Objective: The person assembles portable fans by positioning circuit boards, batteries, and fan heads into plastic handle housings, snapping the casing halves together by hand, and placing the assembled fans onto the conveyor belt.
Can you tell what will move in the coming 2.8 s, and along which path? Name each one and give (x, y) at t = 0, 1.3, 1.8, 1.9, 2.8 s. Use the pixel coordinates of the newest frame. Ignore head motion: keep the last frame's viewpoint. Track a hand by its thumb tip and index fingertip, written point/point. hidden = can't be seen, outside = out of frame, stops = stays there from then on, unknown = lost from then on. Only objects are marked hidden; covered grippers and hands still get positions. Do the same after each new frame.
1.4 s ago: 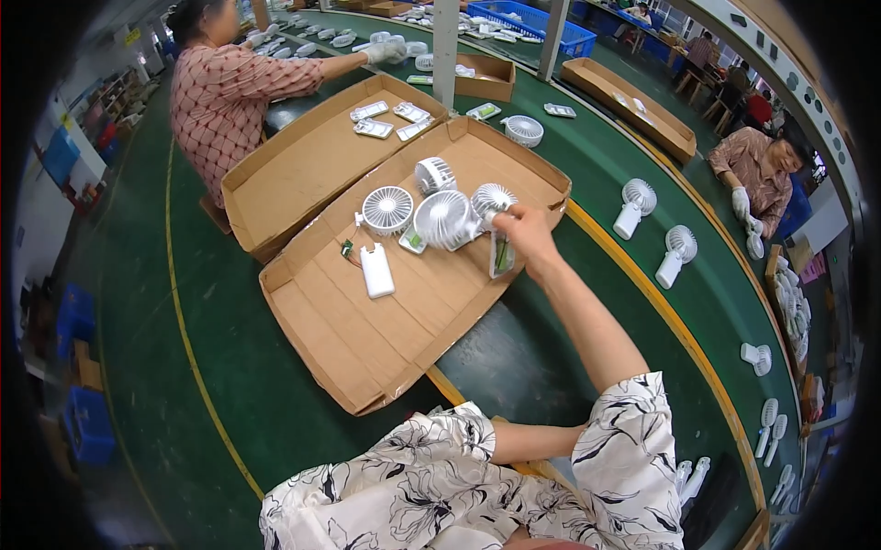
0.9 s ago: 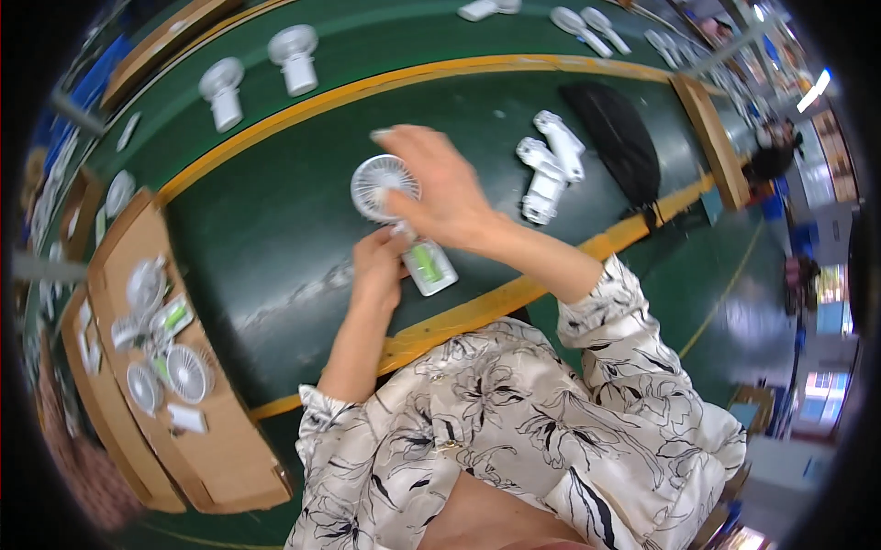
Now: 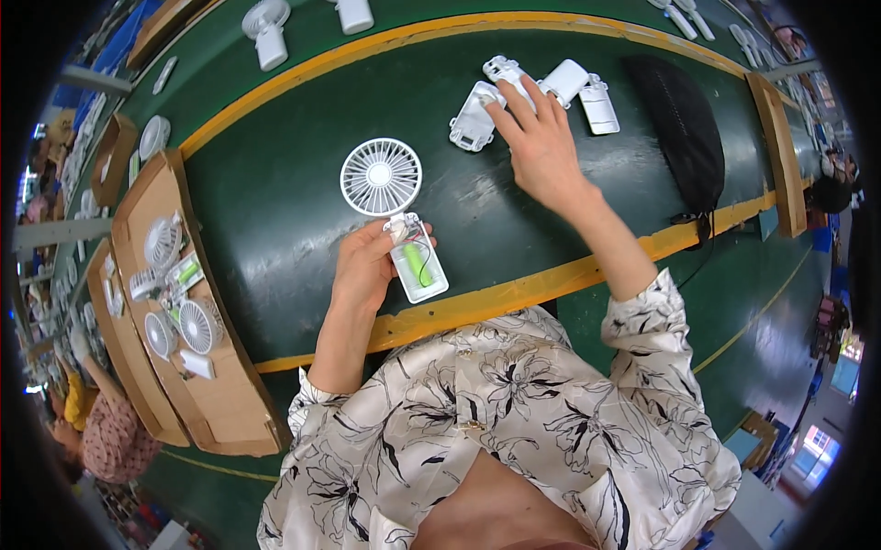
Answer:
white handheld fan: (395, 209) (393, 228) (385, 226) (384, 226) (374, 222)
white plastic handle cover: (475, 117) (468, 245) (433, 263) (431, 263) (423, 260)
left hand: (400, 229)/(415, 220) (418, 227)/(437, 224) (401, 221)/(434, 219) (401, 222)/(436, 219) (421, 225)/(436, 219)
right hand: (521, 143)/(495, 105) (485, 269)/(489, 213) (459, 285)/(458, 237) (456, 287)/(455, 239) (439, 275)/(444, 230)

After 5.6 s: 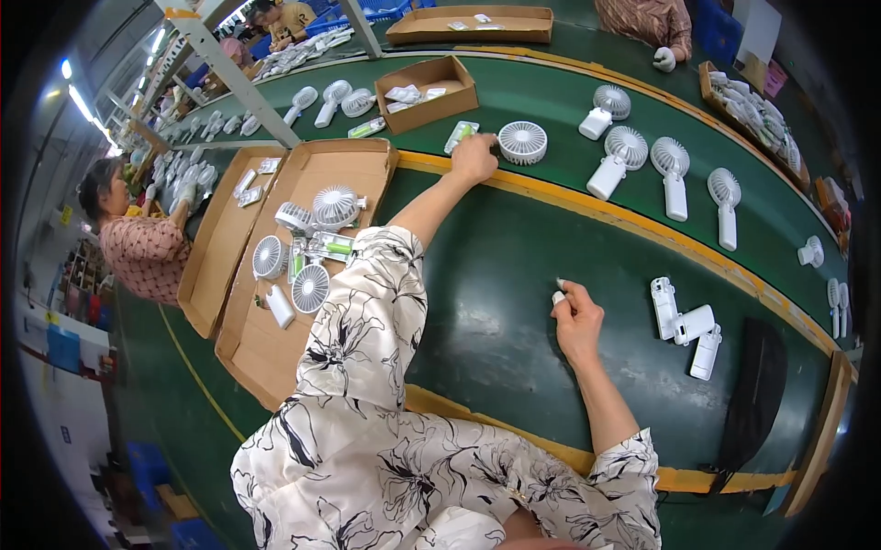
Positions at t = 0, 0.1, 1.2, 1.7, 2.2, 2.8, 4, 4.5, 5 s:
white handheld fan: (515, 142) (515, 146) (553, 272) (551, 276) (553, 273) (549, 264) (655, 339) (593, 369) (566, 362)
white handheld fan: (359, 106) (359, 106) (359, 106) (385, 107) (365, 111) (337, 207) stops
left hand: (487, 157)/(491, 139) (491, 158)/(491, 144) (505, 225)/(504, 211) (401, 136)/(397, 120) (344, 75)/(344, 81) (355, 175)/(353, 146) (553, 392)/(564, 385) (552, 402)/(565, 385) (553, 387)/(560, 382)
right hand: (562, 297)/(561, 285) (565, 299)/(561, 285) (577, 286)/(610, 263) (572, 293)/(597, 268) (576, 290)/(596, 266) (571, 275)/(599, 256) (684, 356)/(710, 329) (644, 350)/(639, 334) (608, 334)/(606, 321)

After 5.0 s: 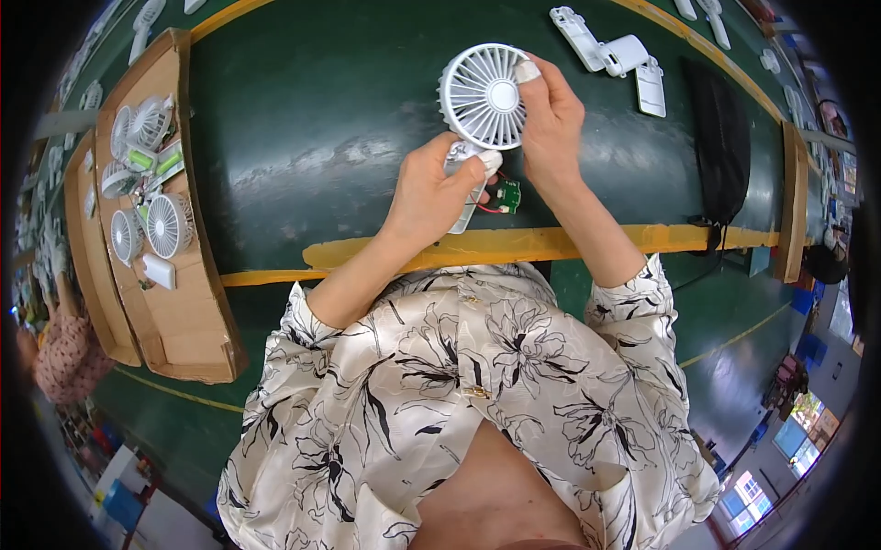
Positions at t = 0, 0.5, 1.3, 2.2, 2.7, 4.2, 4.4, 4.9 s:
white handheld fan: (483, 124) (458, 111) (496, 136) (479, 125) (484, 129) (479, 130) stops
left hand: (481, 161)/(488, 153) (451, 129)/(468, 132) (486, 165)/(498, 169) (462, 137)/(484, 141) (467, 130)/(496, 138) (474, 161)/(488, 165) stops
right hand: (523, 71)/(512, 59) (493, 171)/(497, 148) (507, 180)/(514, 163) (506, 174)/(505, 163) (528, 160)/(520, 148) (508, 189)/(508, 173) stops

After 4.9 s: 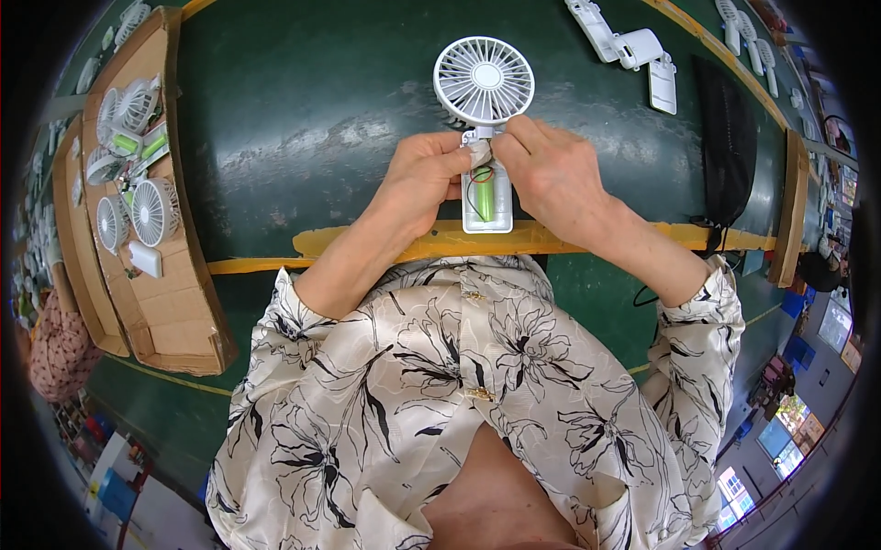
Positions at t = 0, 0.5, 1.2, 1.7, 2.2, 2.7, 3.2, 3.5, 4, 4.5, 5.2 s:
white handheld fan: (483, 115) (485, 117) (461, 80) (469, 71) (460, 43) (451, 60) (451, 44) (448, 35) (434, 30) (460, 52) (485, 48)
bunch of white plastic handle covers: hidden hidden hidden outside outside outside outside (678, 28) (586, 109) stops
left hand: (477, 149)/(490, 149) (480, 137)/(491, 143) (460, 115)/(465, 107) (463, 109)/(474, 99) (470, 73)/(484, 65) (461, 89)/(476, 80) (458, 73)/(475, 60) (451, 60)/(472, 49) (443, 56)/(462, 49) (465, 67)/(485, 54) (483, 79)/(499, 73)
right hand: (515, 170)/(514, 158) (516, 162)/(516, 155) (530, 147)/(519, 97) (501, 172)/(490, 141) outside outside (720, 7)/(717, 5) (725, 51)/(753, 24) unknown

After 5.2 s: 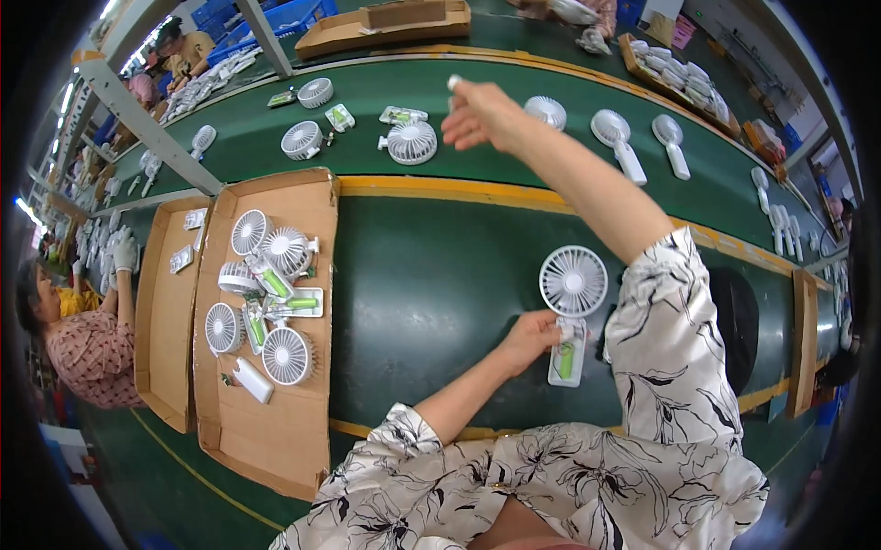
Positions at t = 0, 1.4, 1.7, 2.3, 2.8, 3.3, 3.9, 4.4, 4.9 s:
white handheld fan: (571, 307) (556, 357) (561, 359) (573, 363) (573, 364) (572, 360) (564, 351) (569, 354) (568, 360)
white plastic handle cover: hidden (633, 315) (641, 325) (591, 402) (579, 399) (579, 397) (584, 391) (585, 395) (582, 400)
left hand: (568, 332)/(578, 325) (539, 368)/(549, 365) (552, 371)/(560, 367) (564, 362)/(577, 367) (558, 355)/(576, 361) (567, 360)/(578, 366) (561, 362)/(570, 349) (561, 370)/(572, 353) (563, 375)/(571, 356)
right hand: (450, 81)/(452, 108) (658, 315)/(640, 294) (650, 345)/(653, 311) (585, 426)/(603, 388) (575, 419)/(591, 385) (572, 415)/(588, 384) (562, 395)/(564, 384) (559, 393)/(552, 384) (558, 394)/(552, 384)

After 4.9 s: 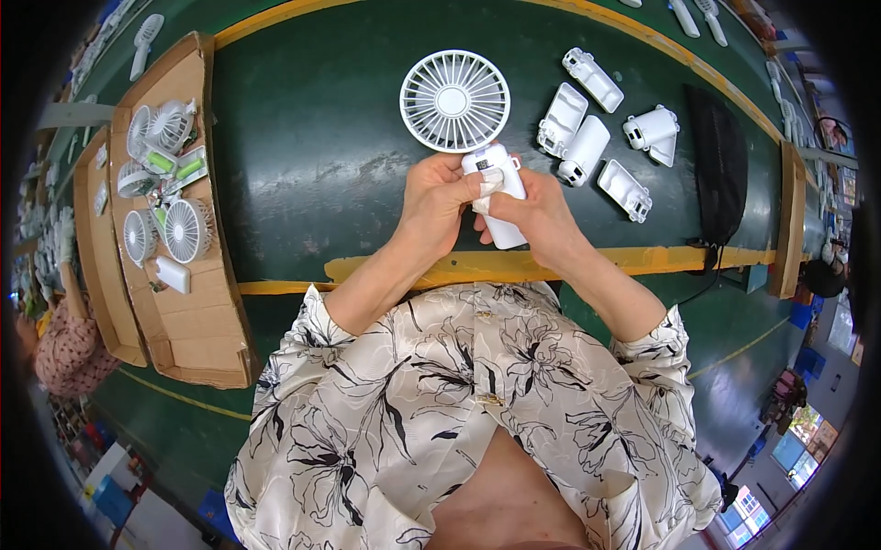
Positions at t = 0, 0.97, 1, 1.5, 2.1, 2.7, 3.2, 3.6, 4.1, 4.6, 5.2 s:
white handheld fan: (468, 137) outside outside outside outside outside outside outside hidden hidden hidden
white plastic handle cover: (498, 197) (598, 15) (600, 11) outside outside outside hidden hidden hidden hidden hidden
white handheld fan: outside outside outside outside outside (423, 136) (473, 171) (461, 180) (602, 119) (516, 149) (447, 119)
white handheld fan: hidden outside outside outside outside (129, 158) (119, 175) stops
left hand: (486, 177)/(497, 153) (466, 133)/(463, 146) (465, 131)/(462, 147) outside outside (140, 157)/(113, 140) (353, 180)/(382, 121) (353, 179)/(377, 129) (517, 133)/(528, 134) (499, 199)/(513, 175) (446, 137)/(460, 146)
right hand: (484, 203)/(477, 192) outside outside outside outside (465, 163)/(446, 141) (547, 190)/(562, 149) (496, 196)/(504, 127) (658, 89)/(645, 71) (538, 75)/(517, 80) (528, 181)/(535, 154)

